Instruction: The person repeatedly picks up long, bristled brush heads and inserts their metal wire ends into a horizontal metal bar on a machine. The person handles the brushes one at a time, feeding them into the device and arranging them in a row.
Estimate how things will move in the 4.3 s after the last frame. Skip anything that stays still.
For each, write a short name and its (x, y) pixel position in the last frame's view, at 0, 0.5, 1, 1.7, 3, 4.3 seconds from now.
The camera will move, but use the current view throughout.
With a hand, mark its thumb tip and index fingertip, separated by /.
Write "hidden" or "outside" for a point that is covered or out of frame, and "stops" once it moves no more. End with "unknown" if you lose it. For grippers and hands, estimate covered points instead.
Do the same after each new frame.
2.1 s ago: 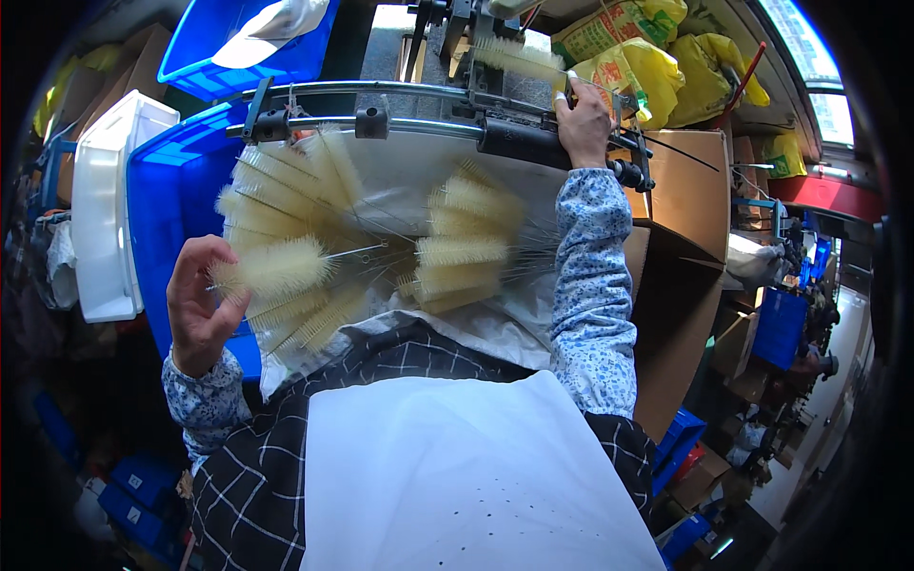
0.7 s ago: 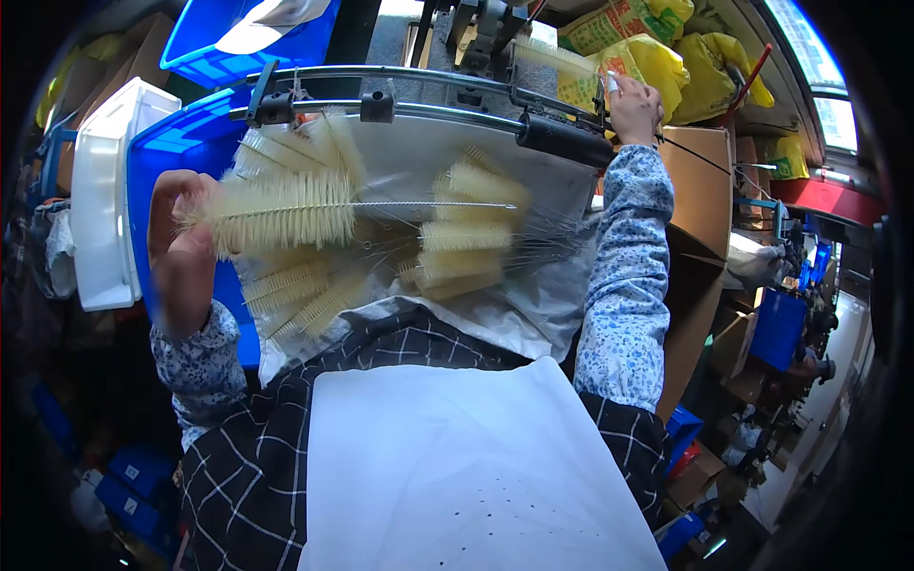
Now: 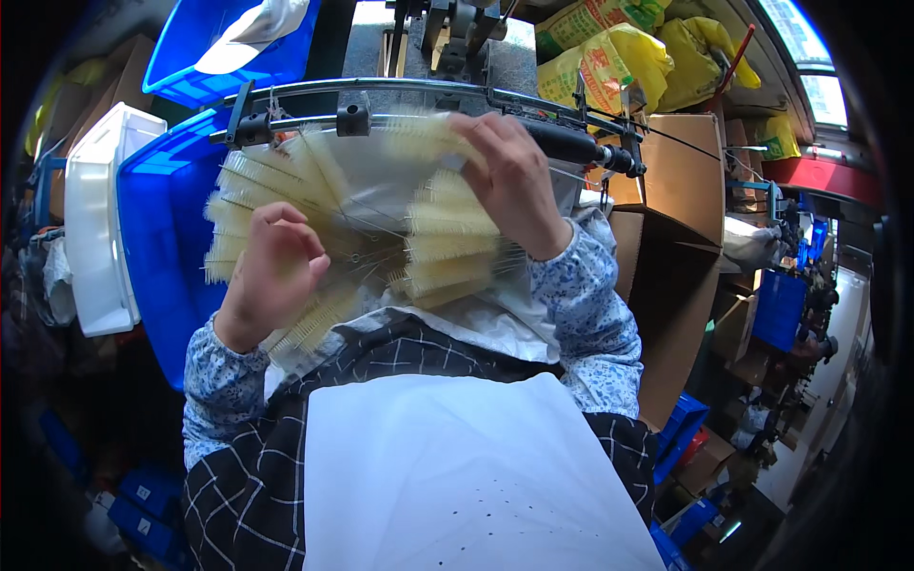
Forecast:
cream bottle brush with wire stem: (434, 138) (523, 64) (518, 55) (516, 51) (459, 37) (580, 83)
cream bottle brush with wire stem: hidden (281, 289) (265, 276) (258, 268) (251, 266) (300, 218)
sliding metal carriage with black grip: (550, 140) (550, 140) (550, 140) (550, 140) (465, 123) (541, 138)
left hand: (323, 274)/(308, 232) (270, 317)/(259, 289) (211, 304)/(202, 275) (206, 294)/(197, 266) (197, 299)/(185, 264) (220, 228)/(229, 188)
right hand: (462, 163)/(454, 128) (538, 78)/(530, 61) (536, 65)/(520, 50) (537, 63)/(527, 45) (503, 67)/(514, 51) (638, 124)/(633, 114)

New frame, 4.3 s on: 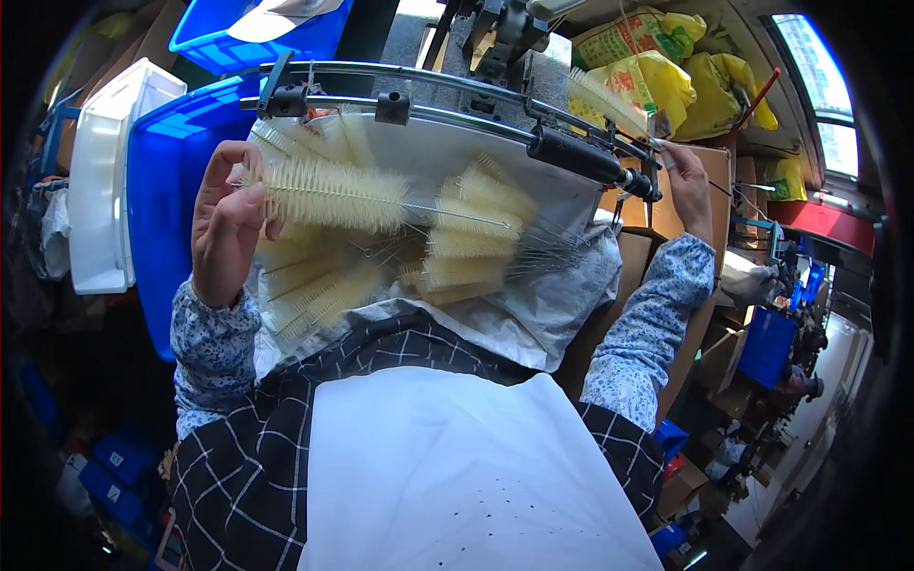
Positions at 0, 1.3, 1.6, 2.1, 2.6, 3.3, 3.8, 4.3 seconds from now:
cream bottle brush with wire stem: (336, 196) (557, 72) (549, 65) (550, 61) (573, 109) (544, 215) (620, 102) (582, 97)
cream bottle brush with wire stem: hidden (311, 275) (311, 264) (316, 252) hidden hidden hidden hidden
left hand: (251, 193)/(264, 154) (290, 299)/(283, 264) (290, 288)/(290, 255) (285, 273)/(292, 236) (446, 179)/(443, 160) (525, 178)/(527, 172) (512, 201)/(541, 153) (525, 231)/(568, 187)
right hand: (661, 151)/(657, 141) (570, 87)/(562, 68) (561, 82)/(549, 62) (562, 73)/(547, 56) (593, 127)/(582, 102) (557, 251)/(526, 219) (622, 131)/(626, 107) (595, 117)/(590, 95)

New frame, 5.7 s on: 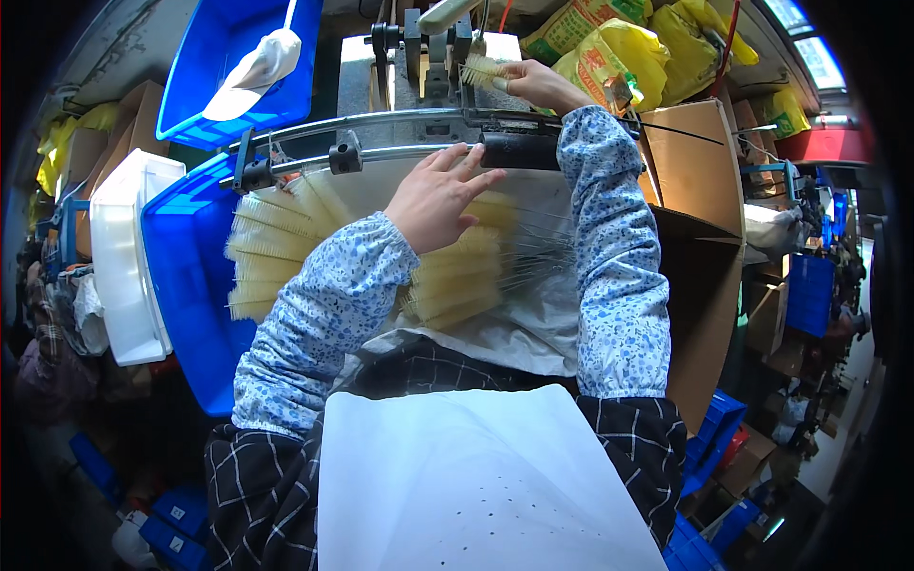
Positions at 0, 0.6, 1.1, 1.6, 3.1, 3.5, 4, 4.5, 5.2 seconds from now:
cream bottle brush with wire stem: (490, 73) (539, 153) (551, 179) (553, 170) (489, 68) (490, 66) (510, 71) (485, 65) (403, 65)
sliding metal carriage with black grip: (526, 150) (526, 150) (526, 150) (526, 150) (526, 150) (525, 148) (531, 149) (501, 145) (408, 148)
left hand: (472, 216)/(502, 168) (499, 154)/(497, 132) (516, 175)/(510, 155) (499, 167)/(502, 149) (484, 165)/(510, 141) (482, 166)/(511, 140) (350, 252)/(363, 193) (246, 293)/(235, 264) (260, 285)/(261, 264)
right hand: (498, 84)/(490, 75) (564, 165)/(524, 156) (580, 189)/(531, 189) (572, 198)/(562, 149) (509, 72)/(489, 58) (506, 70)/(490, 57) (550, 98)/(563, 75) (530, 90)/(536, 71) (450, 86)/(461, 67)

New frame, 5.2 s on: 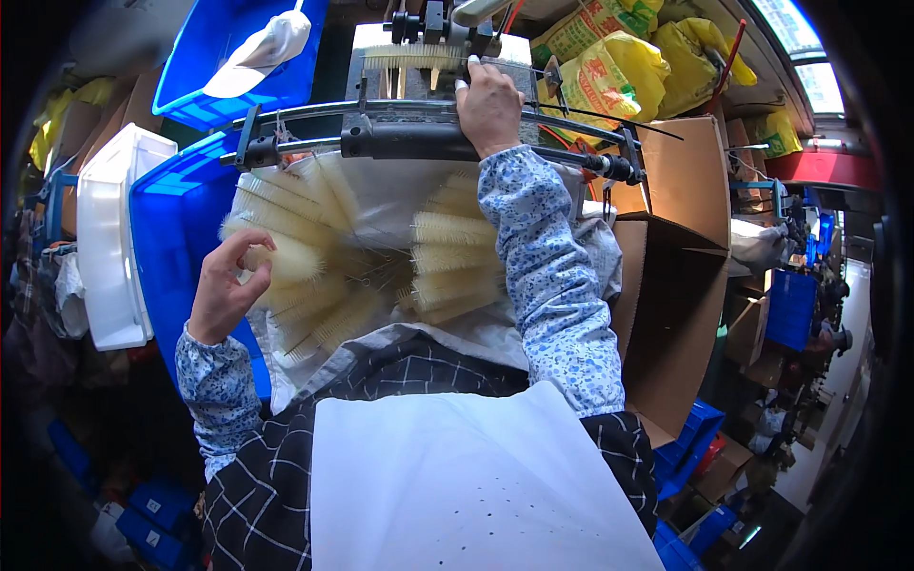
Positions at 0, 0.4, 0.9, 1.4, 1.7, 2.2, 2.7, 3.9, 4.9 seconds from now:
cream bottle brush with wire stem: (418, 57) (507, 67) (546, 84) hidden hidden hidden hidden hidden hidden
cream bottle brush with wire stem: hidden hidden hidden hidden (320, 304) (314, 309) (240, 286) (229, 281) (321, 263)
cream bottle brush with wire stem: (280, 258) (199, 282) (328, 251) (451, 280) (517, 80) (510, 77) (525, 72) (426, 54) (547, 106)
sliding metal carriage with black grip: (420, 141) (522, 148) (540, 153) (540, 153) (540, 153) (540, 153) (537, 151) (424, 139) (544, 153)
left hand: (261, 269)/(264, 248) (132, 307)/(131, 285) (244, 251)/(250, 224) (412, 293)/(421, 258) (314, 329)/(315, 282) (300, 338)/(300, 296) (192, 319)/(175, 278) (163, 312)/(153, 267) (249, 295)/(239, 249)
right hand: (463, 83)/(476, 65) (548, 96)/(555, 80) (619, 114)/(612, 103) (465, 282)/(453, 244) (538, 97)/(528, 77) (527, 92)/(516, 74) (548, 89)/(556, 65) (475, 80)/(483, 66) (619, 126)/(610, 115)

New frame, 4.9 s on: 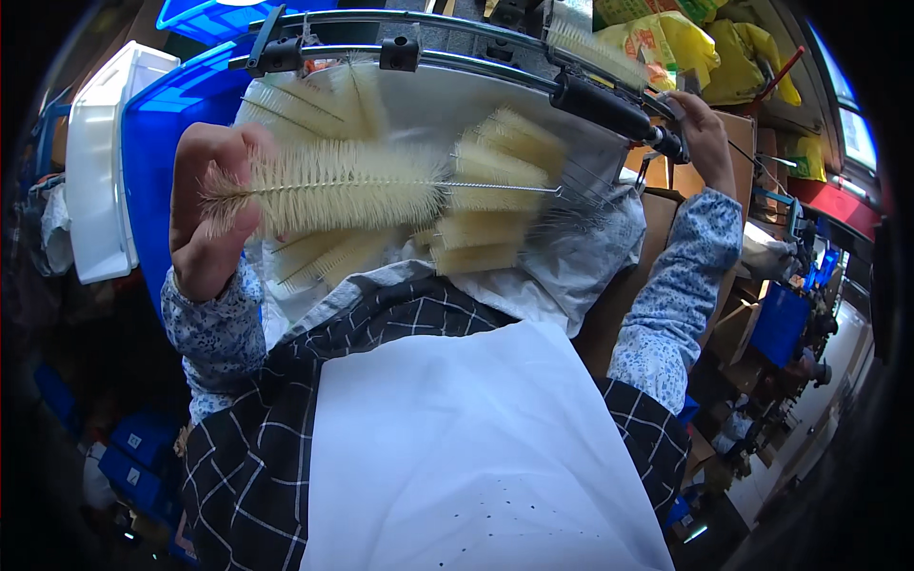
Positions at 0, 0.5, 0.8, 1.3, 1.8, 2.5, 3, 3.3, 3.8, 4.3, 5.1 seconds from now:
cream bottle brush with wire stem: (343, 186) (462, 245) (579, 33) (572, 23) (568, 18) (590, 23) (577, 19) (570, 17) (572, 16) (572, 18) (556, 7)
cream bottle brush with wire stem: hidden hidden (357, 249) (358, 246) (292, 223) (266, 198) hidden hidden hidden hidden hidden
sliding metal carriage with black grip: (601, 108) (601, 108) (601, 108) (601, 108) (601, 108) (596, 104) (593, 105) (592, 103) (590, 98) (588, 94) (569, 85)
left hand: (247, 222)/(239, 164) (439, 254)/(437, 189) (342, 289)/(344, 243) (343, 277)/(344, 241) (244, 257)/(235, 219) (200, 232)/(180, 190) (534, 142)/(578, 94) (670, 157)/(698, 111) (661, 159)/(683, 114) (660, 159)/(685, 120) (684, 179)/(681, 113)
right hand: (673, 98)/(665, 85) (486, 249)/(468, 201) (596, 51)/(592, 30) (591, 43)/(585, 25) (589, 37)/(581, 18) (621, 63)/(648, 47) (613, 61)/(633, 43) (600, 60)/(626, 40) (606, 61)/(630, 42) (603, 58)/(639, 44) (592, 52)/(607, 37)

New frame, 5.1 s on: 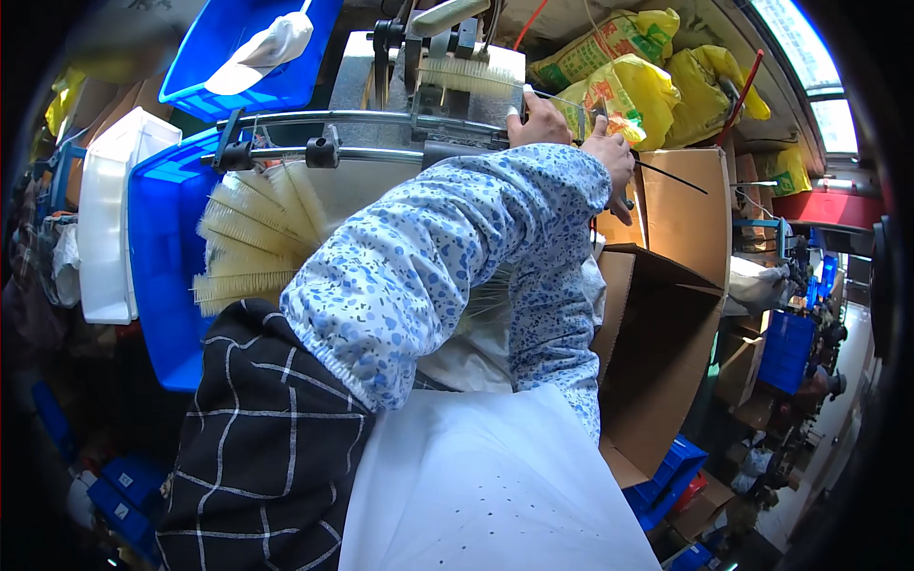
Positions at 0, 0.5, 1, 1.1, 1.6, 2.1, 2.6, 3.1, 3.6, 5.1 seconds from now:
cream bottle brush with wire stem: (471, 77) (447, 69) (447, 68) (444, 69) (454, 74) (470, 79) (471, 80) (469, 78) (452, 74) (478, 83)
sliding metal carriage with black grip: (470, 157) (446, 153) (442, 155) (439, 155) (451, 157) (473, 163) (473, 162) (469, 160) (451, 156) (476, 166)
left hand: (623, 227)/(616, 157) (615, 214)/(602, 150) (619, 206)/(599, 150) (621, 204)/(597, 152) (624, 209)/(605, 159) (634, 215)/(613, 169) (634, 214)/(615, 167) (631, 211)/(613, 166) (627, 207)/(604, 161) (616, 189)/(617, 164)
right hand: (510, 116)/(525, 95) (490, 105)/(506, 85) (486, 106)/(501, 86) (484, 105)/(499, 85) (497, 110)/(512, 91) (512, 116)/(529, 95) (513, 114)/(530, 95) (509, 115)/(525, 95) (494, 108)/(510, 91) (546, 104)/(544, 91)

